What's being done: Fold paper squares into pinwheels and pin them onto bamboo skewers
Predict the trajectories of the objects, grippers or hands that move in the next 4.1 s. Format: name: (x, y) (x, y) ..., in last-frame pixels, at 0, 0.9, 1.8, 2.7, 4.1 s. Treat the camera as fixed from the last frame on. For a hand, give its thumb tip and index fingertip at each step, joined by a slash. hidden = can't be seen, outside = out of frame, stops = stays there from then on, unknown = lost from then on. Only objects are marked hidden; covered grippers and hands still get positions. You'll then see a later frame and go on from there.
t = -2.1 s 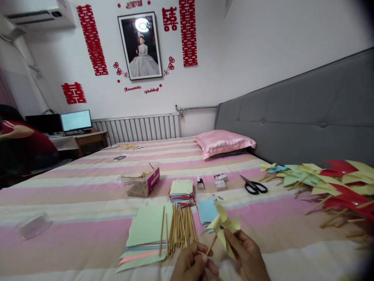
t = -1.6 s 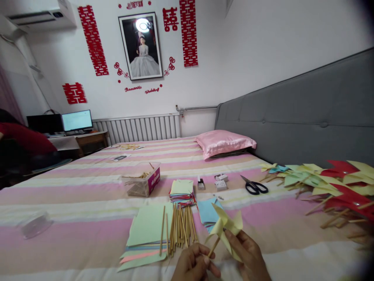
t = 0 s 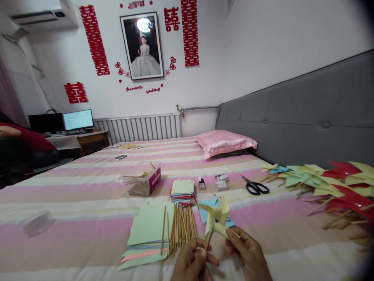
yellow paper pinwheel on a bamboo skewer: (216, 219) (222, 215) (210, 220) (223, 211) (211, 205)
left hand: (209, 248)/(207, 251) (221, 251)/(221, 256) (201, 236)/(200, 243) (221, 261)/(225, 266) (215, 254)/(219, 261)
right hand: (226, 231)/(227, 239) (215, 240)/(218, 253) (206, 248)/(209, 263) (216, 234)/(215, 243) (211, 243)/(207, 246)

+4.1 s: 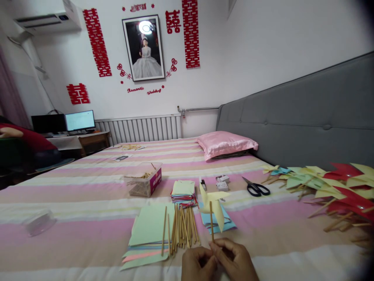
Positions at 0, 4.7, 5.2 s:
right hand: (212, 244)/(208, 247) (268, 178)/(266, 177) (220, 202)/(221, 200)

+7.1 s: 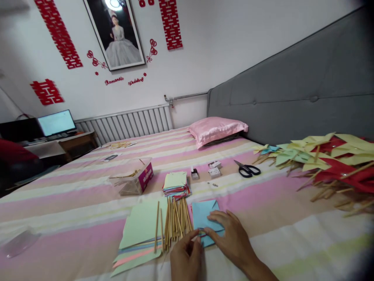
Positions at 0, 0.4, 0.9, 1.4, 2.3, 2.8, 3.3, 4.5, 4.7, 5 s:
light blue slit paper square: (206, 215) (206, 213) (210, 210) (228, 187) (196, 232) (197, 233) (202, 237) (205, 228) (204, 231) (204, 241)
left hand: (201, 234)/(200, 231) (201, 236)/(201, 232) (206, 239)/(203, 230) (205, 237)/(203, 230) (187, 227)/(184, 219) (194, 229)/(192, 226) (198, 232)/(200, 231) (202, 231)/(202, 228) (201, 232)/(200, 228) (192, 229)/(197, 228)
right hand: (207, 228)/(208, 219) (212, 221)/(209, 219) (218, 212)/(218, 221) (237, 201)/(233, 198) (210, 238)/(205, 238) (207, 241)/(208, 248) (209, 234)/(215, 244) (212, 224)/(221, 233) (212, 228)/(221, 237) (211, 233)/(221, 239)

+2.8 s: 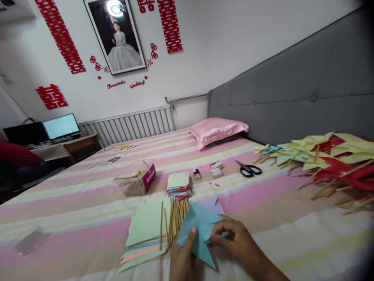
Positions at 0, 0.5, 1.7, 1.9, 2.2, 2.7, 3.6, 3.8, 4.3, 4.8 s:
light blue slit paper square: (201, 230) (205, 234) (208, 226) (207, 228) (208, 237) (211, 252) (201, 240) (193, 236) (192, 234) (194, 230)
left hand: (198, 225)/(196, 223) (202, 228)/(204, 228) (205, 227)/(205, 225) (204, 228)/(204, 225) (196, 225)/(201, 225) (209, 244)/(208, 246) (199, 232)/(198, 229) (191, 229)/(187, 224) (191, 229)/(187, 222) (197, 229)/(195, 228)
right hand: (210, 236)/(212, 243) (212, 230)/(218, 239) (215, 221)/(224, 230) (215, 225)/(224, 233) (214, 229)/(223, 235) (215, 246)/(223, 246) (217, 226)/(216, 215) (217, 238)/(212, 234) (203, 252)/(200, 251) (203, 234)/(206, 242)

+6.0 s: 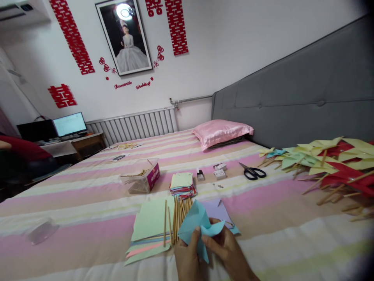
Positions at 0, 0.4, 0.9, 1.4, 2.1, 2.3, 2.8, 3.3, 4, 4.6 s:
light blue slit paper square: (199, 226) (203, 227) (212, 245) (207, 240) (192, 234) (192, 231) (197, 227) stops
left hand: (200, 225)/(198, 223) (206, 226)/(205, 225) (208, 236)/(212, 238) (204, 233)/(204, 237) (194, 227)/(192, 227) (195, 226)/(194, 227) (199, 228)/(200, 229) (201, 229)/(201, 233) (200, 230)/(202, 234) (201, 230)/(202, 239)
right hand: (205, 234)/(206, 222) (207, 228)/(208, 228) (215, 241)/(214, 235) (211, 232)/(209, 226) (201, 251)/(196, 245) (200, 242)/(200, 247) (206, 230)/(207, 239) stops

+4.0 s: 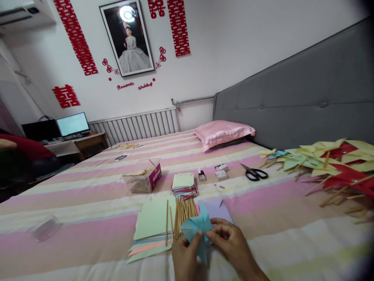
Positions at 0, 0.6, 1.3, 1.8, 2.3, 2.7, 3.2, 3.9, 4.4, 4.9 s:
light blue slit paper square: (200, 228) (201, 226) (198, 227) (207, 228) (214, 245) (215, 248) (194, 232) (194, 228) (197, 227) (200, 226)
left hand: (202, 229)/(204, 233) (203, 229)/(204, 238) (200, 226)/(199, 226) (211, 230)/(211, 230) (210, 236)/(209, 242) (212, 244)/(211, 248) (193, 228)/(191, 230) (196, 227)/(195, 232) (201, 229)/(201, 235) (203, 229)/(204, 236)
right hand: (207, 231)/(209, 238) (207, 231)/(209, 238) (206, 233)/(208, 221) (210, 227)/(213, 231) (213, 239)/(218, 240) (213, 244)/(218, 241) (213, 229)/(213, 216) (201, 242)/(202, 250) (203, 233)/(210, 241) (205, 232)/(208, 242)

